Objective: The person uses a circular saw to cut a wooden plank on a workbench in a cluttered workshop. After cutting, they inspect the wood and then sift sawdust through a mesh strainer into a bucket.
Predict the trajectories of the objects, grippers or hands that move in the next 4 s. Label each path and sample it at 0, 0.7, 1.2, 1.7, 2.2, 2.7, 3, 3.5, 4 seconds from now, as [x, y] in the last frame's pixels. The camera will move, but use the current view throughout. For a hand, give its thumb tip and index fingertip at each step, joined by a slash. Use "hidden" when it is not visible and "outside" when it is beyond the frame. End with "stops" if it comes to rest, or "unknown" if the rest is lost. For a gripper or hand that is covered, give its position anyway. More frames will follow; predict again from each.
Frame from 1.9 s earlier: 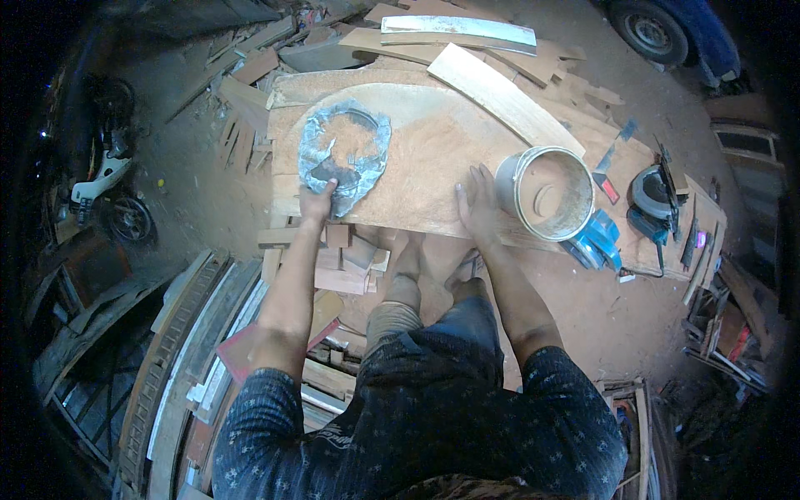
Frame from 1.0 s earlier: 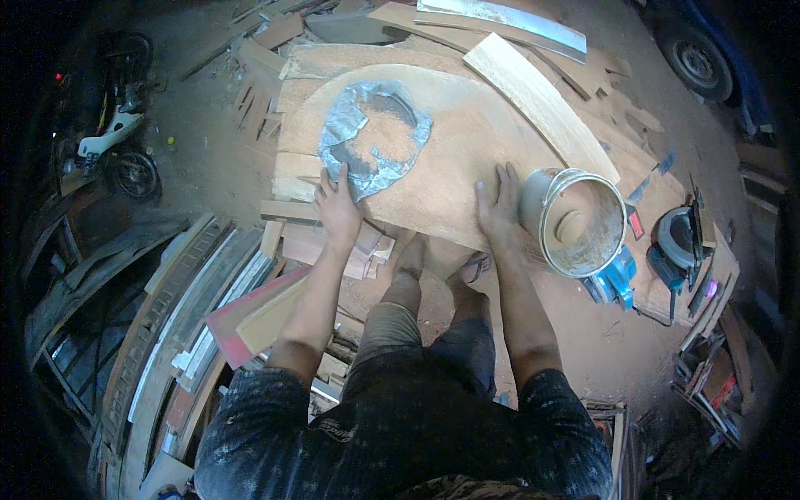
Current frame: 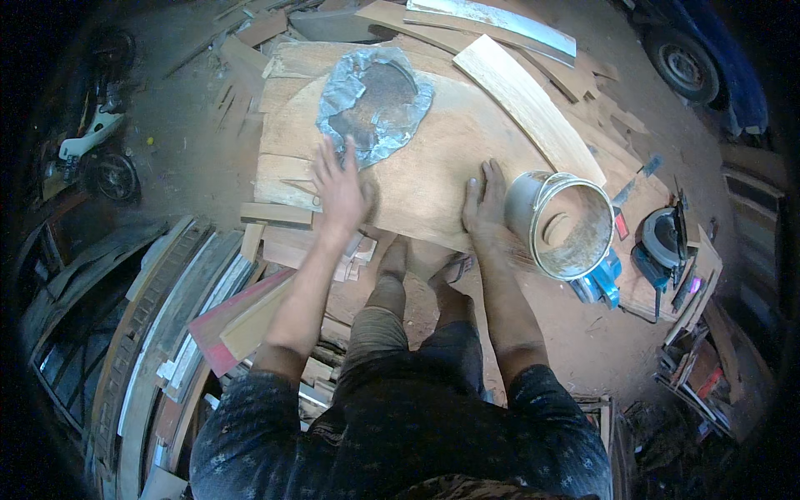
mesh strainer with plastic-wrapped rim: [375, 104] [375, 104] [375, 104] [376, 104] [442, 142] [583, 218] [571, 201] [572, 201] [575, 196]
left hand: [366, 177]/[354, 143] [422, 144]/[429, 135] [332, 105]/[322, 101] [340, 135]/[339, 129] [391, 204]/[378, 184] [478, 286]/[461, 251] [374, 282]/[354, 262] [343, 302]/[328, 291] [348, 295]/[334, 281]
right hand: [473, 183]/[486, 165] [462, 142]/[447, 134] [390, 72]/[380, 72] [411, 138]/[426, 138] [462, 210]/[449, 197] [568, 271]/[559, 258] [565, 257]/[555, 246] [567, 253]/[559, 242] [572, 250]/[565, 237]

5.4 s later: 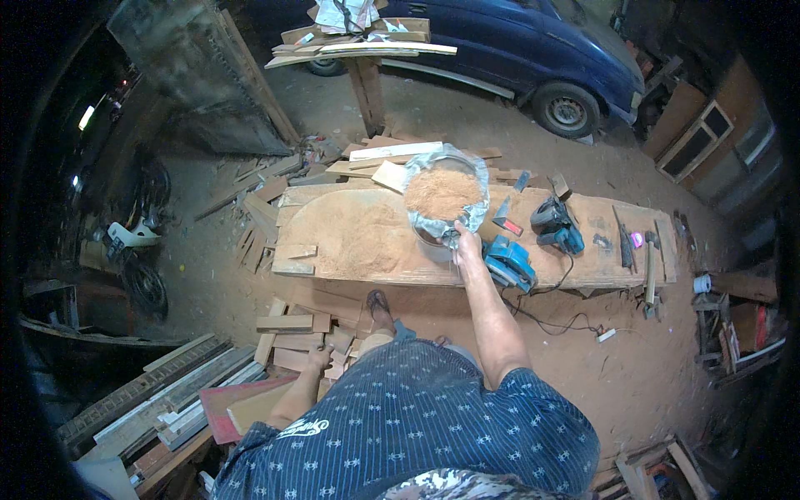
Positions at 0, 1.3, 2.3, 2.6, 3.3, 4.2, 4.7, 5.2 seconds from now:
mesh strainer with plastic-wrapped rim: [446, 191] [447, 207] [446, 208] [440, 206] [446, 205] [453, 208] [439, 209] [445, 210]

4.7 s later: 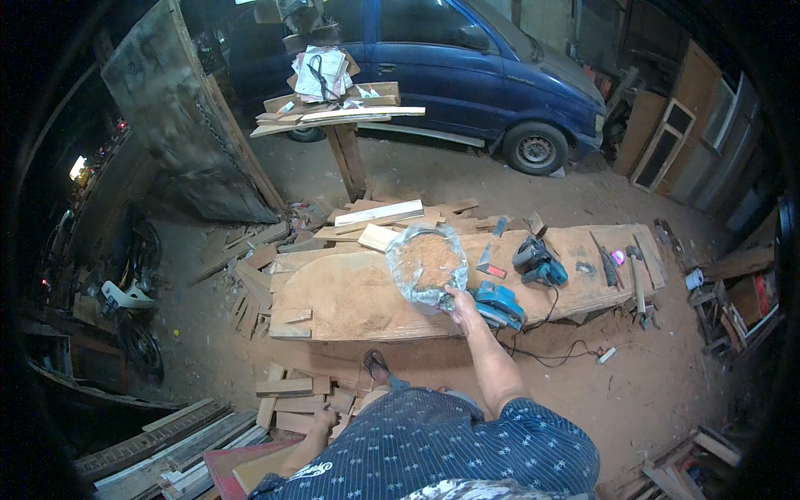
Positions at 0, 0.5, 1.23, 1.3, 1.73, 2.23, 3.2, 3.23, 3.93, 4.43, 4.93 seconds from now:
mesh strainer with plastic-wrapped rim: [428, 264] [433, 264] [445, 257] [436, 260] [331, 280] [230, 293] [273, 324] [274, 322] [379, 286] [432, 269] [437, 278]
left hand: [340, 402]/[341, 408] [342, 398]/[343, 404] [396, 342]/[399, 341] [398, 335]/[401, 333] [334, 311]/[348, 309] [235, 308]/[235, 311] [266, 339]/[270, 341] [267, 339]/[271, 341] [367, 306]/[375, 306] [424, 295]/[432, 296] [405, 321]/[412, 329]
right hand: [451, 284]/[445, 283] [456, 283]/[451, 282] [457, 283]/[452, 282] [449, 283]/[445, 282] [347, 308]/[346, 308] [364, 299]/[370, 302] [361, 318]/[365, 296] [359, 318]/[362, 297] [402, 273]/[405, 270] [450, 273]/[472, 261] [452, 295]/[453, 289]

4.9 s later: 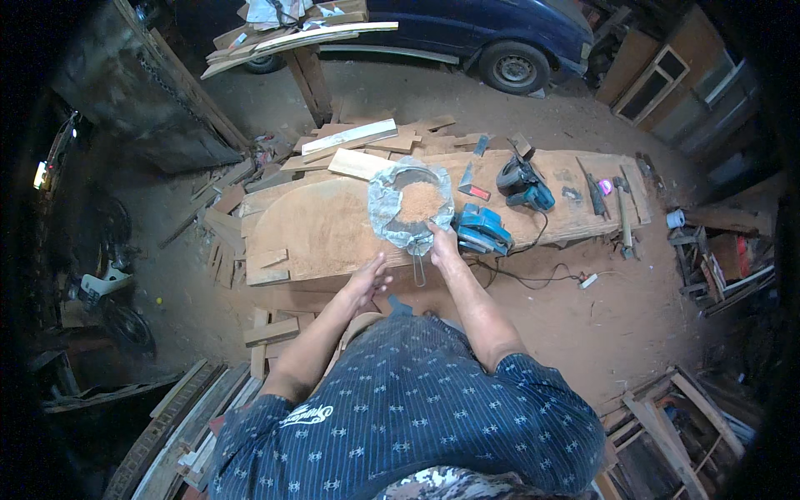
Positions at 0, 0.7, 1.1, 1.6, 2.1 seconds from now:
mesh strainer with plastic-wrapped rim: [411, 204] [409, 199] [413, 193] [409, 194] [410, 185]
left hand: [382, 254]/[389, 260] [308, 358]/[308, 362] [308, 345]/[307, 349] [309, 349]/[310, 352] [309, 352]/[310, 356]
right hand: [429, 221]/[429, 214] [425, 217]/[425, 211] [430, 213]/[429, 207] [430, 211]/[429, 204] [426, 205]/[426, 199]

